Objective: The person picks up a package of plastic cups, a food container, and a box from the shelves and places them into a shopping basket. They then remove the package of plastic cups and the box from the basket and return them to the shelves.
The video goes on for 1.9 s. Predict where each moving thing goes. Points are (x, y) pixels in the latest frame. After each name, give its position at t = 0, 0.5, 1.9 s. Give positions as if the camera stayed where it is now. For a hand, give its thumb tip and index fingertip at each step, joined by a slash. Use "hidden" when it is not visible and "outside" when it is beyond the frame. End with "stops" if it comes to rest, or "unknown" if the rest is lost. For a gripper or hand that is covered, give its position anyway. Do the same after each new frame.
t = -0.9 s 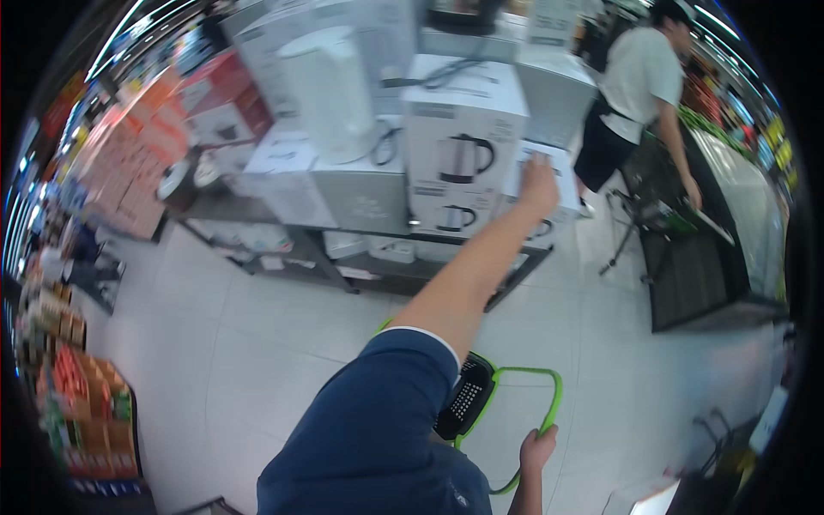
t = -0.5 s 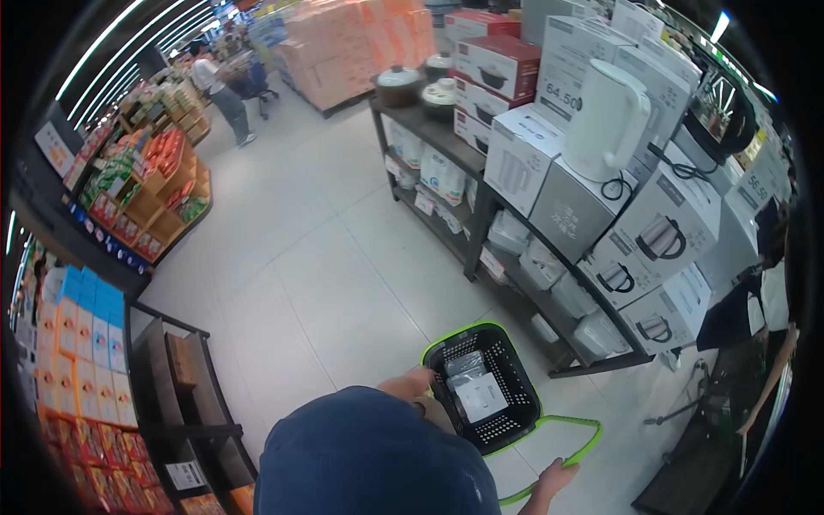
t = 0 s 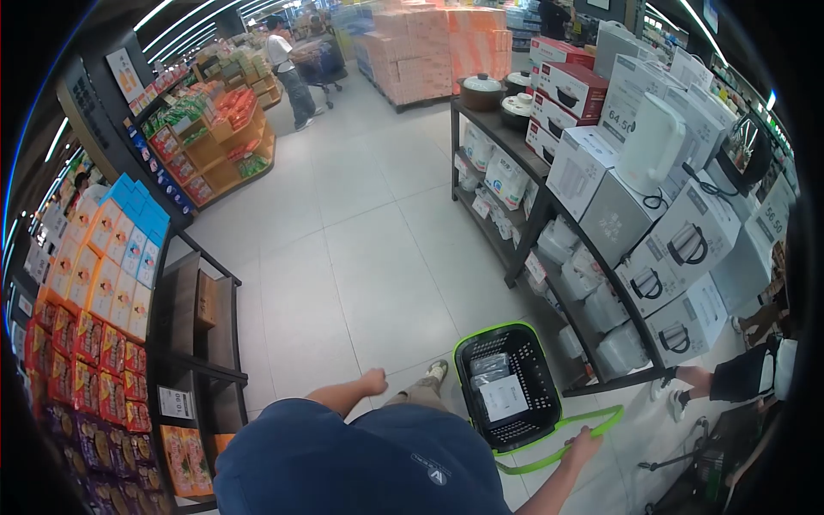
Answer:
green and black shopping basket: (507, 385) (496, 388) (450, 448)
left hand: (385, 382)/(383, 378) (373, 399)/(372, 397) (361, 428)/(358, 415)
right hand: (587, 428)/(591, 429) (589, 445)/(592, 448) (381, 468)/(393, 466)

